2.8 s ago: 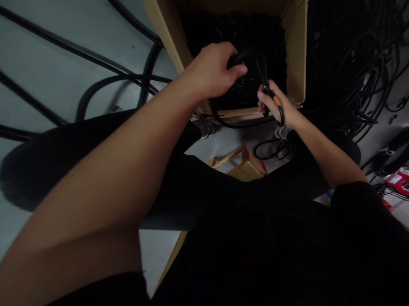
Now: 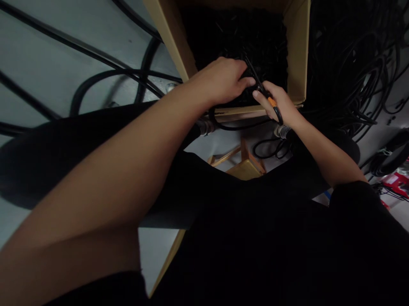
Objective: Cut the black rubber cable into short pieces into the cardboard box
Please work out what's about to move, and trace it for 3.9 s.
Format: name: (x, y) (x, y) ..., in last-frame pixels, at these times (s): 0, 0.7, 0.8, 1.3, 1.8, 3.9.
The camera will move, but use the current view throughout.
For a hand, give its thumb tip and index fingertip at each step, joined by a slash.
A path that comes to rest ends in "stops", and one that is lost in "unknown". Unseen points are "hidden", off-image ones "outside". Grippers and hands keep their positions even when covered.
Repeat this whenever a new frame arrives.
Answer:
long black rubber cable: (246, 75) (245, 75) (243, 71) (244, 72) (250, 73) (228, 152)
left hand: (251, 82)/(249, 82) (245, 80)/(252, 78) (244, 74)/(251, 76) (246, 79)/(247, 71) (249, 80)/(252, 75) (238, 143)/(238, 131)
right hand: (238, 92)/(259, 98) (248, 83)/(258, 97) (249, 79)/(261, 95) (247, 94)/(254, 97) (243, 93)/(252, 94) unknown

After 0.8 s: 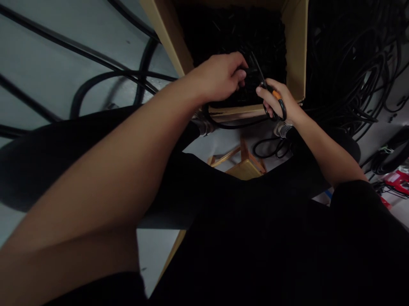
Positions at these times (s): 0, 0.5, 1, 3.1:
long black rubber cable: (242, 70) (242, 71) (249, 72) (227, 152)
left hand: (242, 73)/(249, 74) (244, 78)/(245, 69) (248, 79)/(250, 74) (236, 142)/(237, 131)
right hand: (247, 77)/(260, 94) (246, 93)/(253, 96) (241, 92)/(251, 92) unknown

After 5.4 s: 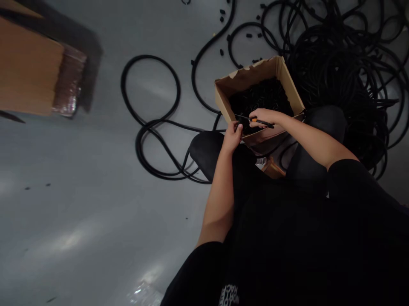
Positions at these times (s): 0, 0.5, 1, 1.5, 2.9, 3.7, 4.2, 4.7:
black scissors with orange accents: (253, 120) (256, 122) (262, 118) (259, 120) stops
long black rubber cable: (238, 125) (241, 125) (243, 123) (243, 123) (246, 122) (242, 125) (244, 125) (242, 121)
left hand: (241, 121)/(239, 124) (244, 123)/(240, 126) (245, 123)/(245, 121) (244, 120)/(245, 123) (252, 119)/(244, 125) (245, 117)/(244, 124) (249, 119)/(247, 128) (247, 117)/(246, 123)

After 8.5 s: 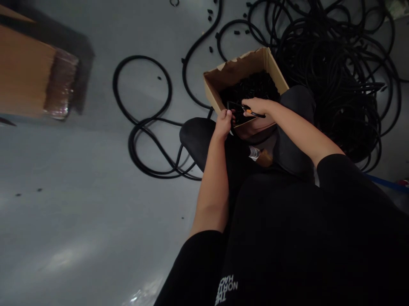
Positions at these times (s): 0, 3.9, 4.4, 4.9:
black scissors with orange accents: (245, 110) (266, 120) (271, 121) (276, 121)
long black rubber cable: (229, 109) (247, 126) (246, 126) (226, 98)
left hand: (230, 104)/(233, 113) (248, 122)/(247, 127) (253, 123)/(247, 127) (219, 80)/(225, 96)
right hand: (247, 114)/(245, 112) (265, 125)/(267, 125) unknown

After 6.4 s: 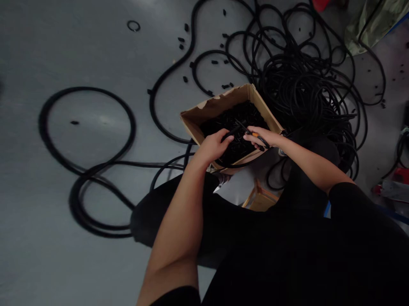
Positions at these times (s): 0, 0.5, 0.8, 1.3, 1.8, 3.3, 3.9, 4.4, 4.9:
black scissors with orange accents: (251, 133) (247, 138) (245, 138) (247, 140) (246, 142) (247, 140) (247, 141) (253, 132) (253, 134)
left hand: (232, 138)/(232, 138) (233, 138)/(234, 135) (231, 136)/(233, 133) (232, 139)/(236, 138) (227, 133)/(227, 134) (235, 136)/(232, 137) (234, 136)/(231, 136) (238, 132)/(232, 136) (239, 130)/(234, 136)
right hand: (242, 138)/(247, 137) (238, 143)/(242, 144) (239, 142)/(244, 144) (239, 145)/(243, 145) (238, 147)/(244, 146) (239, 144)/(245, 144) (240, 146)/(243, 144) (245, 136)/(249, 136) (247, 139)/(249, 139)

